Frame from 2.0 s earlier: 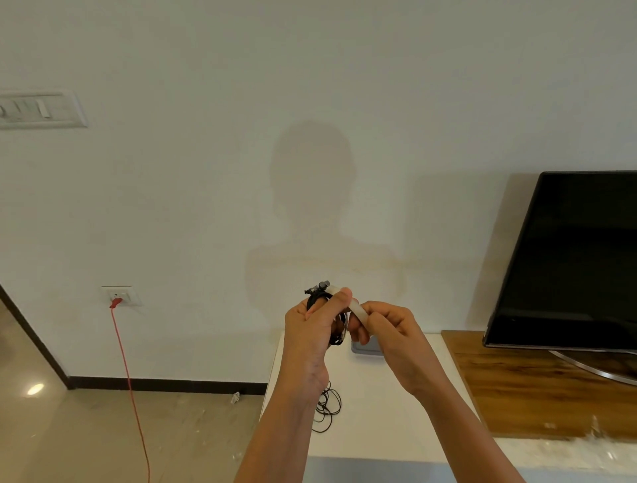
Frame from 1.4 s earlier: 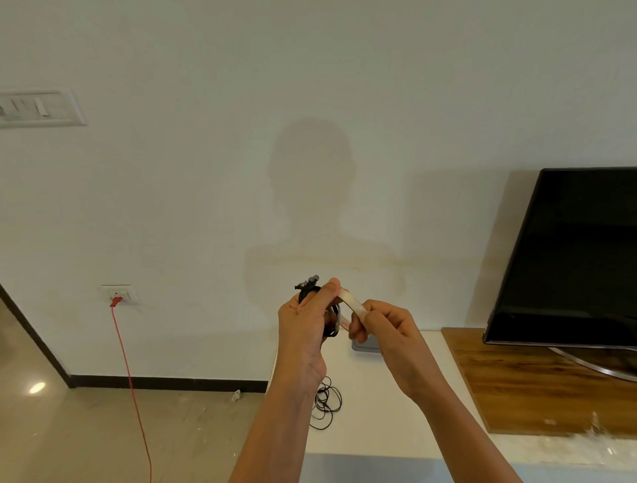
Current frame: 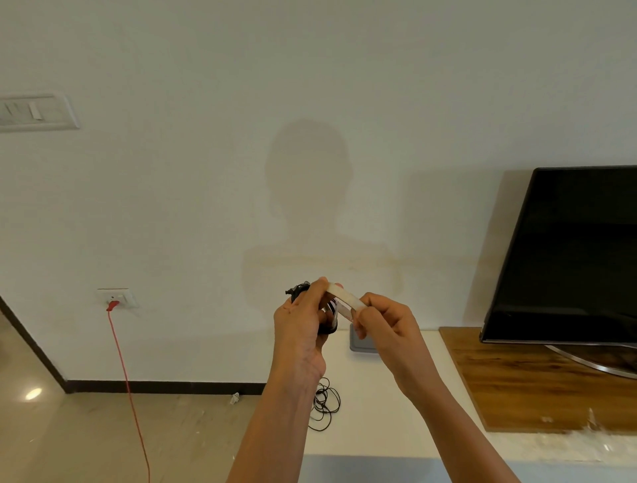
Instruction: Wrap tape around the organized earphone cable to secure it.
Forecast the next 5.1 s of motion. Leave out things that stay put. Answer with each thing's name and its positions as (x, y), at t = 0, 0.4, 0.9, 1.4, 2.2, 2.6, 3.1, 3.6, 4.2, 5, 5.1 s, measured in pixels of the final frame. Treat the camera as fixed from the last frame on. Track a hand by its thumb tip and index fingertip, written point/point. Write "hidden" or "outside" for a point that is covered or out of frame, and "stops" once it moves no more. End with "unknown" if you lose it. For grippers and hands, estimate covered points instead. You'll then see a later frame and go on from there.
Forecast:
coiled black earphone cable: (317, 307) (322, 311) (311, 313) (317, 320) (320, 320) (319, 318) (317, 314) (315, 313) (315, 315) stops
left hand: (329, 282)/(333, 285) (340, 291)/(346, 291) (317, 283)/(327, 288) (321, 293)/(332, 292) (322, 299)/(335, 294) (330, 293)/(342, 297) (323, 283)/(343, 293) (325, 283)/(339, 294) (323, 278)/(342, 296) (334, 285)/(348, 297) (329, 285)/(345, 297)
right hand: (357, 311)/(354, 331) (359, 309)/(360, 329) (358, 321)/(341, 337) (359, 322)/(346, 332) (354, 319)/(343, 327) (350, 314)/(336, 326) (351, 318)/(340, 332) (354, 321)/(340, 334) (358, 320)/(345, 332) (360, 323)/(346, 336) (361, 325)/(349, 338)

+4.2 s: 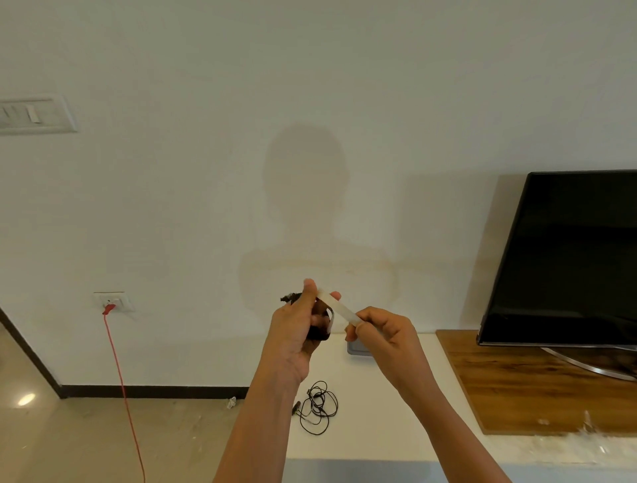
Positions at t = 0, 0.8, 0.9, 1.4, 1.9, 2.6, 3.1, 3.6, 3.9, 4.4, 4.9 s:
coiled black earphone cable: (313, 318) (318, 321) (316, 321) (308, 330) (318, 314) (309, 319) (305, 309) (305, 308) (305, 310) (304, 309) (279, 304)
roll of clear tape: (339, 309) (344, 315) (343, 315) (331, 322) (350, 313) (338, 316) (339, 315) (339, 316) (338, 319) (339, 315) (339, 327)
left hand: (320, 281)/(340, 299) (331, 289)/(345, 300) (326, 288)/(342, 300) (320, 296)/(316, 308) (342, 298)/(343, 325) (317, 289)/(327, 294) (321, 288)/(319, 295) (320, 288)/(317, 295) (323, 291)/(314, 294) (320, 286)/(323, 305) (305, 288)/(296, 327)
right hand: (355, 323)/(342, 335) (356, 325)/(343, 338) (358, 327)/(346, 341) (354, 339)/(343, 342) (357, 317)/(344, 326) (352, 331)/(340, 340) (355, 323)/(342, 340) (349, 318)/(341, 341) (349, 320)/(339, 341) (348, 316)/(342, 336) (356, 324)/(346, 342)

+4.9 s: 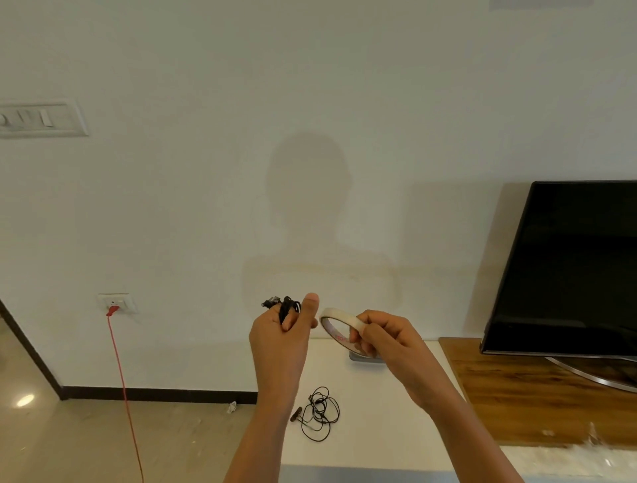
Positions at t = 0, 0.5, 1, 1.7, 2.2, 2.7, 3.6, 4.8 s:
coiled black earphone cable: (286, 308) (320, 318) (331, 335) (322, 328) (311, 328) (313, 331) (311, 323) (308, 320)
roll of clear tape: (344, 332) (350, 351) (358, 355) (356, 314) (342, 328) (344, 329) (347, 331) (353, 328)
left hand: (311, 292)/(301, 331) (341, 326)/(324, 345) (348, 346)/(331, 351) (352, 314)/(343, 344) (332, 313)/(328, 321) (330, 314)/(333, 323) (329, 309)/(322, 324) (341, 321)/(325, 338)
right hand: (362, 329)/(352, 347) (352, 325)/(350, 328) (354, 327)/(360, 327) (361, 321)/(347, 324) (351, 338)/(334, 337) (358, 339)/(337, 337) (360, 327)/(337, 332) (356, 330)/(356, 316)

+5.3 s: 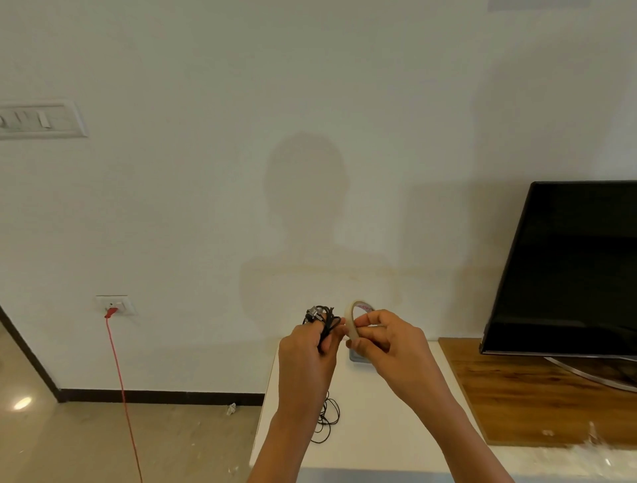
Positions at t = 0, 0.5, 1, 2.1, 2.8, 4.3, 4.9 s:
coiled black earphone cable: (322, 322) (325, 324) (334, 324) (327, 331) (319, 327) (325, 357) (330, 350)
roll of clear tape: (362, 324) (363, 327) (363, 327) (359, 337) (358, 365) (368, 382) (369, 381)
left hand: (343, 324)/(335, 342) (346, 324)/(336, 336) (347, 320)/(339, 336) (354, 338)/(331, 351) (347, 339)/(317, 341) (328, 353)/(346, 363) (343, 350)/(350, 361)
right hand: (351, 336)/(351, 330) (352, 337)/(346, 337) (353, 340)/(347, 336) (361, 340)/(355, 342) (357, 345)/(343, 342) (338, 345)/(343, 354) (339, 352)/(340, 357)

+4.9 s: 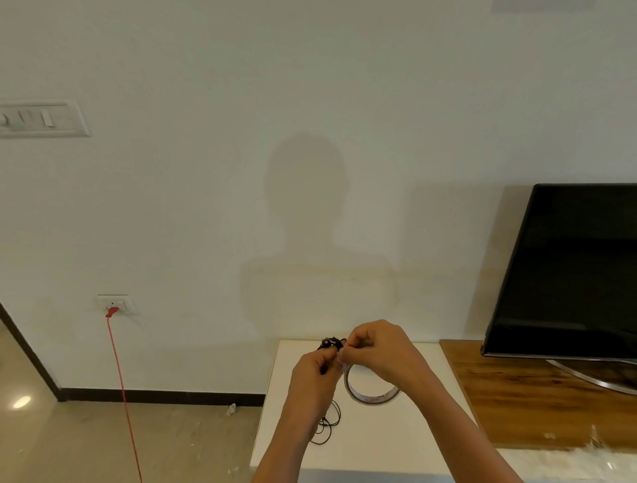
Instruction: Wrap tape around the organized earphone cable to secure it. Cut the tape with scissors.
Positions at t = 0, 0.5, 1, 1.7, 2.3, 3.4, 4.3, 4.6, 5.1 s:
coiled black earphone cable: (332, 351) (335, 358) (346, 373) (346, 371) (347, 369) (340, 368) (321, 367) (327, 362) (340, 365)
roll of clear tape: (372, 381) (376, 387) (379, 383) (377, 376) (380, 377) hidden (345, 362) (344, 335) (358, 322)
left hand: (346, 350)/(353, 362) (353, 366)/(351, 368) (351, 361)/(359, 359) (345, 364)/(355, 358) (348, 364)/(351, 375) (338, 359)/(346, 360) (324, 364)/(332, 373) (330, 363)/(336, 369) (344, 368)/(348, 371)
right hand: (342, 353)/(343, 357) (345, 363)/(353, 365) (354, 366)/(364, 363) (352, 361)/(358, 362) (349, 359)/(357, 361) (351, 355)/(344, 355) (347, 370)/(347, 365) (350, 365)/(353, 362) (366, 373)/(372, 373)

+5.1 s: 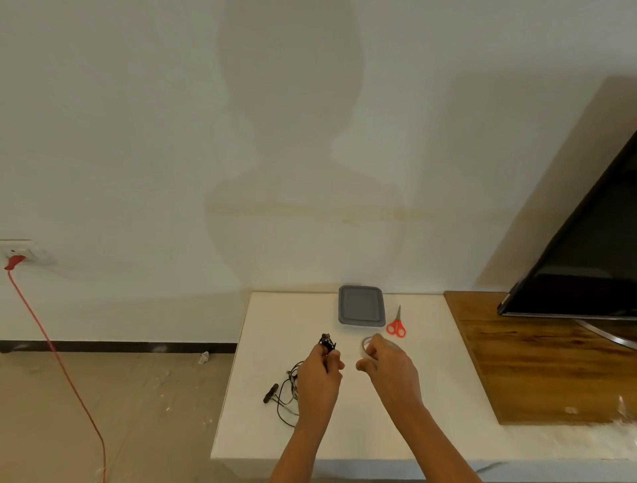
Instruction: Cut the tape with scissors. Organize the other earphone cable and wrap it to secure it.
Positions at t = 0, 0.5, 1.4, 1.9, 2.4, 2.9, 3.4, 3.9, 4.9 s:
coiled black earphone cable: (326, 346) (341, 364) (343, 367) (343, 369) (331, 367) (327, 364) (329, 351) (329, 334) (345, 373)
roll of clear tape: (374, 349) (387, 362) (368, 365) stops
red-handled scissors: (396, 324) (396, 324) (420, 381) (382, 408) (358, 383) (350, 382) (354, 393) stops
left hand: (333, 349)/(338, 353) (346, 367)/(351, 373) (348, 373)/(353, 379) (347, 374)/(351, 383) (334, 370)/(338, 379) (329, 367)/(335, 377) (331, 348)/(339, 354) (331, 329)/(342, 330) (349, 349)/(358, 346)
right hand: (362, 354)/(370, 356) (365, 382)/(376, 375) (417, 397)/(425, 397) (382, 415)/(380, 422) (352, 378)/(351, 401) (349, 387)/(348, 394) (365, 396)/(361, 396) (337, 333)/(330, 324) (345, 366)/(331, 369)

